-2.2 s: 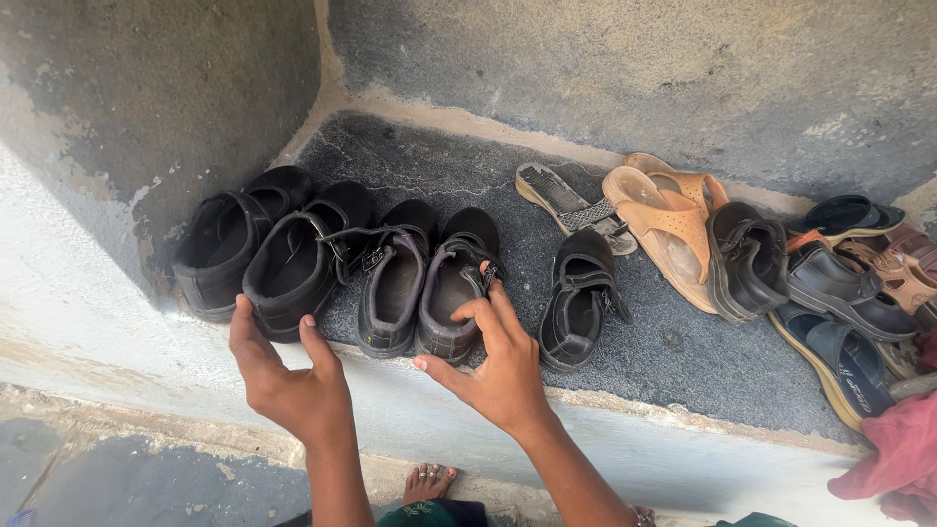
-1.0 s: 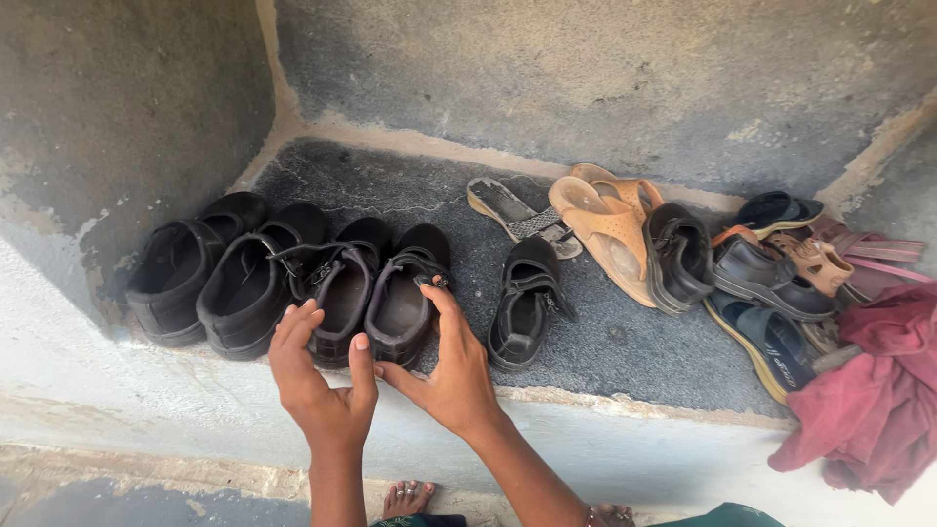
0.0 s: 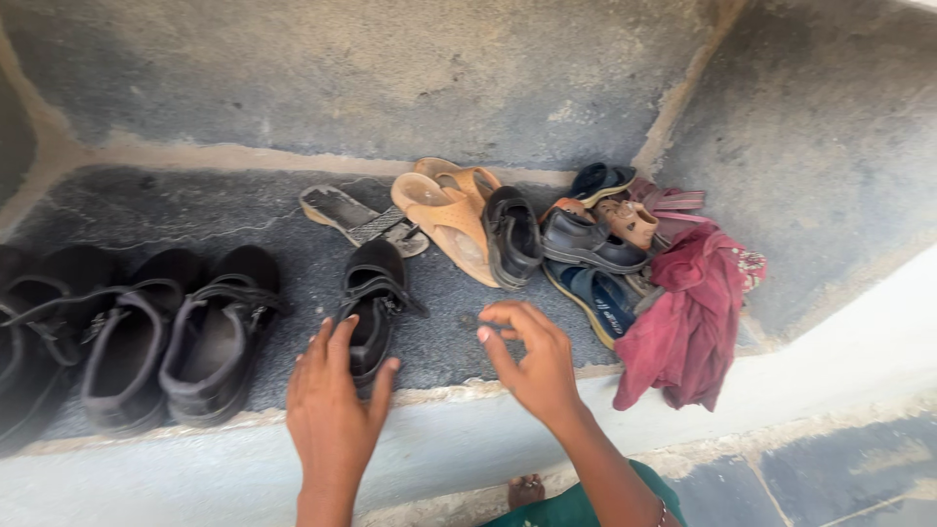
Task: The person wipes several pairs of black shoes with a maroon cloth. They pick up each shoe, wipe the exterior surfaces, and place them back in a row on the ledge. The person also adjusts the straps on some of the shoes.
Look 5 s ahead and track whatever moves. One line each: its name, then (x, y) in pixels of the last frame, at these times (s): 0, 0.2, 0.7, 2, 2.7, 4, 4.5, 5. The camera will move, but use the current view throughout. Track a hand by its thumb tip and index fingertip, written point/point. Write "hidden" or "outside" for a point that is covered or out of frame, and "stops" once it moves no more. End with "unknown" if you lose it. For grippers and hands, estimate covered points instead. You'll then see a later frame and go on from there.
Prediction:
black strap shoe: (372, 307) (376, 302) (458, 287) (430, 267) (450, 267) (456, 270) (455, 258) (470, 258)
black strap shoe with size label: (512, 236) (512, 236) (520, 241) (561, 266) (537, 293) stops
black strap shoe: (591, 244) (591, 244) (591, 244) (591, 244) (591, 244) (667, 244) (660, 246) (656, 271)
left hand: (393, 358)/(347, 320) (390, 346)/(362, 337) (480, 339)/(445, 334) (365, 320)/(406, 297) (396, 311)/(418, 293) (406, 311)/(427, 291) (481, 333)/(452, 347) (494, 332)/(478, 347)
right hand: (484, 332)/(484, 315) (517, 303)/(521, 287) (503, 313)/(534, 269) (627, 290)/(606, 272) (529, 301)/(534, 303) (770, 313)/(745, 262) (766, 314)/(739, 255) (754, 346)/(736, 279)

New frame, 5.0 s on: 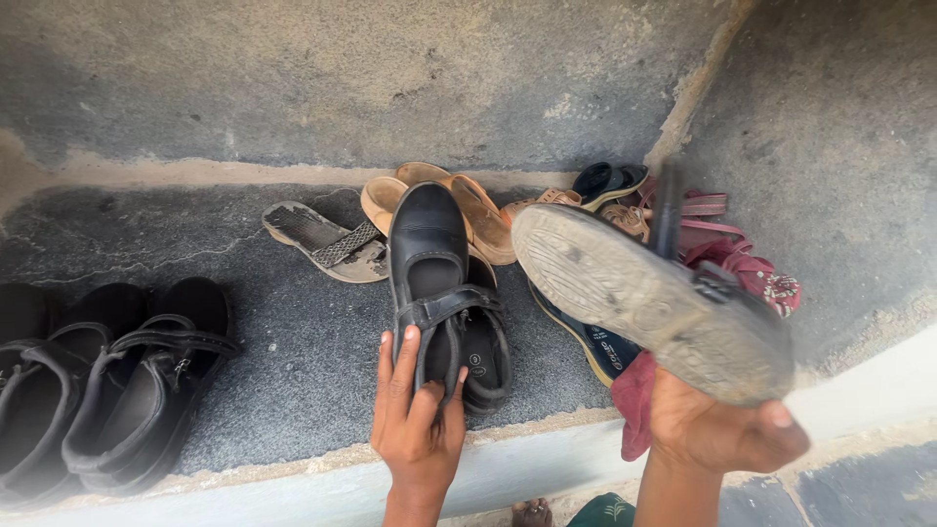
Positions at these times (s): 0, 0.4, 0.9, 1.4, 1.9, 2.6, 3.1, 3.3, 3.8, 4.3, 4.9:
black strap shoe: (430, 285) (431, 291) (457, 297) (515, 312) (525, 321) (538, 352) (549, 325) (536, 347) (519, 344) (528, 343) (491, 300)
black strap shoe: (651, 303) (540, 305) (540, 262) stops
maroon cloth: (717, 300) (717, 300) (702, 342) (723, 357) (628, 353) (598, 374) (536, 430) (585, 416) (562, 407) (576, 394) (570, 397)
left hand: (461, 372)/(440, 392) (460, 372)/(432, 398) (473, 386)/(442, 416) (504, 409)/(483, 423) (552, 429)/(517, 401) (534, 424)/(497, 350) (529, 412)/(486, 337) (530, 414)/(493, 339) (508, 406)/(470, 333) (518, 405)/(480, 327) (469, 370)/(453, 343)
right hand: (778, 406)/(755, 310) (524, 404)/(530, 370) (696, 305)/(772, 293) (801, 336)/(794, 340) (671, 292)/(689, 262) (593, 330)/(592, 301) (539, 436)/(508, 407) (601, 356)/(584, 324) (566, 353)/(553, 317) (603, 321)/(596, 288) (586, 314)/(579, 293)

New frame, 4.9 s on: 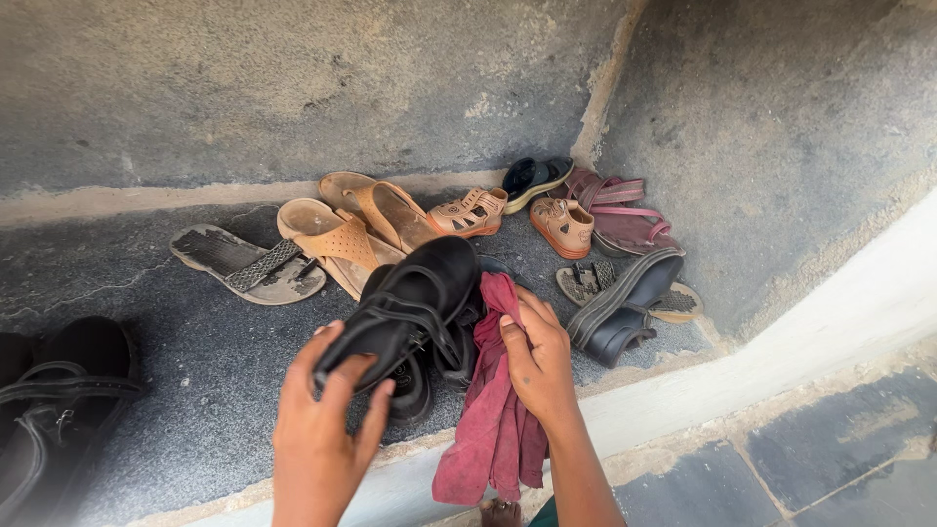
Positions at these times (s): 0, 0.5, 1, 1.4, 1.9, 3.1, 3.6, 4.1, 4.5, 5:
black strap shoe: (403, 315) (378, 368) (386, 378) (392, 378) (384, 372) (327, 335) (333, 336) (331, 335) (311, 341) (257, 372)
black strap shoe: (458, 344) (458, 344) (458, 344) (458, 344) (458, 344) (458, 344) (470, 308) (498, 279) (496, 278) (474, 292)
maroon cloth: (492, 403) (528, 384) (446, 417) (445, 462) (413, 477) (427, 460) stops
left hand: (386, 388)/(364, 364) (338, 402)/(318, 427) (361, 401)/(335, 437) (364, 408)/(325, 449) (345, 394)/(314, 442) (232, 395)/(291, 356) (238, 397)/(295, 357) (236, 397)/(295, 361) (206, 416)/(251, 402) (306, 406)/(295, 454)
right hand: (506, 316)/(498, 296) (566, 305)/(560, 274) (460, 392)/(437, 365) (485, 355)/(469, 333) (438, 428)/(419, 406) (502, 335)/(512, 309) (551, 298)/(545, 287) (610, 301)/(567, 277) (621, 299)/(578, 272) (612, 302)/(571, 274)

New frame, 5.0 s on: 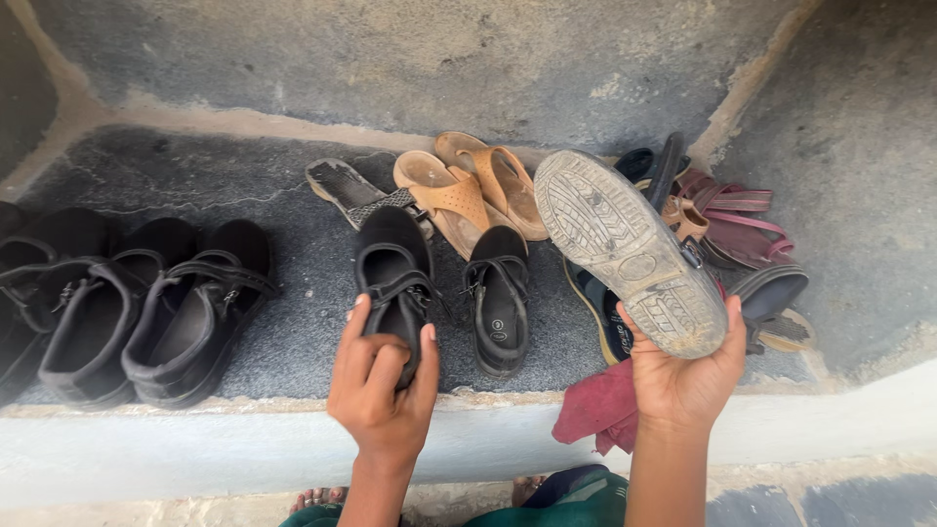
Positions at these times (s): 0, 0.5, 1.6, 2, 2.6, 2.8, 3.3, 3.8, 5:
black strap shoe: (394, 285) (405, 299) (386, 308) (386, 308) (383, 310) (375, 316) (363, 316) (360, 314) (370, 314)
black strap shoe: (630, 255) (615, 256) (307, 296) (296, 310) (299, 314) (293, 310) (294, 305) stops
left hand: (427, 328)/(412, 368) (443, 343)/(417, 360) (307, 385)/(259, 315) (271, 348)/(265, 305) (336, 403)/(308, 369) (295, 388)/(277, 357) (311, 390)/(289, 359) stops
right hand: (741, 305)/(696, 269) (736, 307)/(684, 265) (335, 474)/(338, 405) (370, 397)/(389, 331) (381, 395)/(401, 354) (375, 402)/(399, 369) (352, 400)/(376, 371) (351, 406)/(370, 377) (353, 409)/(369, 376)

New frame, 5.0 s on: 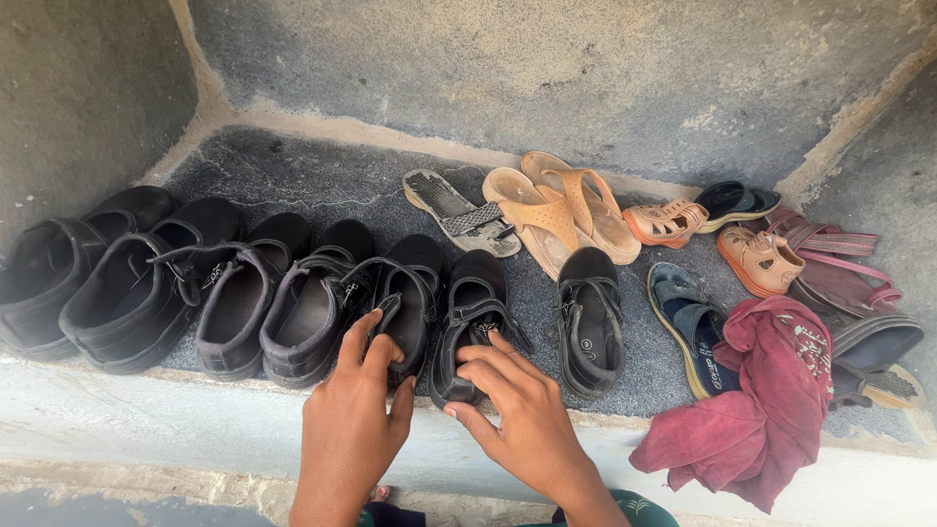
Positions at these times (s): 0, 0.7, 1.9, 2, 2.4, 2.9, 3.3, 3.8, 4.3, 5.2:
black strap shoe: (471, 322) (478, 322) (493, 328) stops
black strap shoe with grey sole: (870, 351) (870, 351) (870, 351) (870, 351) (870, 351) (870, 351) (870, 351) (865, 363) (775, 392) (711, 361)
maroon cloth: (748, 403) (748, 403) (748, 403) (748, 403) (734, 411) (724, 394) outside outside outside (644, 390)
left hand: (410, 386)/(393, 354) (461, 406)/(468, 362) (517, 395)/(504, 346) (546, 405)/(537, 360) (703, 471)/(695, 441) (742, 499)/(732, 474) (829, 493)/(821, 456) (861, 416)/(836, 324) (771, 431)/(757, 348) (680, 394)/(626, 323)
right hand: (448, 411)/(464, 381) (494, 365)/(502, 324) (539, 370)/(547, 321) (590, 365)/(596, 325) (826, 351)/(840, 343) (839, 368)/(873, 348) outside outside outside (687, 393)/(699, 376)

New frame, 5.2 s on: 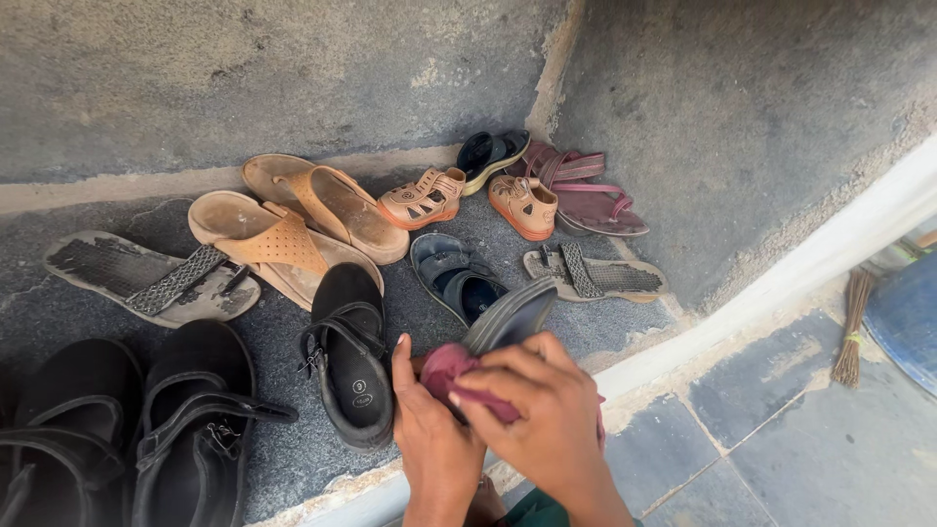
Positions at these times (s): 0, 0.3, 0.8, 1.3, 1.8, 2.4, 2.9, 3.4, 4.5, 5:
black strap shoe with grey sole: (498, 334) (496, 364) (501, 344) (491, 364) (491, 352) (430, 340) (412, 334) (420, 345) (462, 343) (516, 377)
maroon cloth: (461, 378) (532, 368) (486, 383) (561, 385) (550, 387) (490, 428) (478, 432) (613, 364) (665, 369) (636, 373)
navy blue sandal: (458, 278) (458, 278) (458, 278) (458, 278) (458, 278) (458, 278) (458, 278) (458, 278) (589, 268) (587, 282)
left hand: (476, 382)/(397, 339) (484, 406)/(427, 344) (489, 393)/(407, 340) (472, 400)/(401, 337) (460, 397)/(426, 345) (401, 391)/(398, 358) (398, 391)/(399, 372) (404, 398)/(415, 368) (445, 384)/(436, 346) (493, 383)/(465, 352)
right hand: (463, 395)/(466, 375) (515, 342)/(525, 331) (476, 392)/(485, 376) (573, 318)/(580, 305) (559, 329)/(560, 299) (485, 407)/(494, 363) (463, 406)/(483, 386) (651, 284)/(667, 278) (593, 308)/(619, 281) (638, 312)/(675, 311)

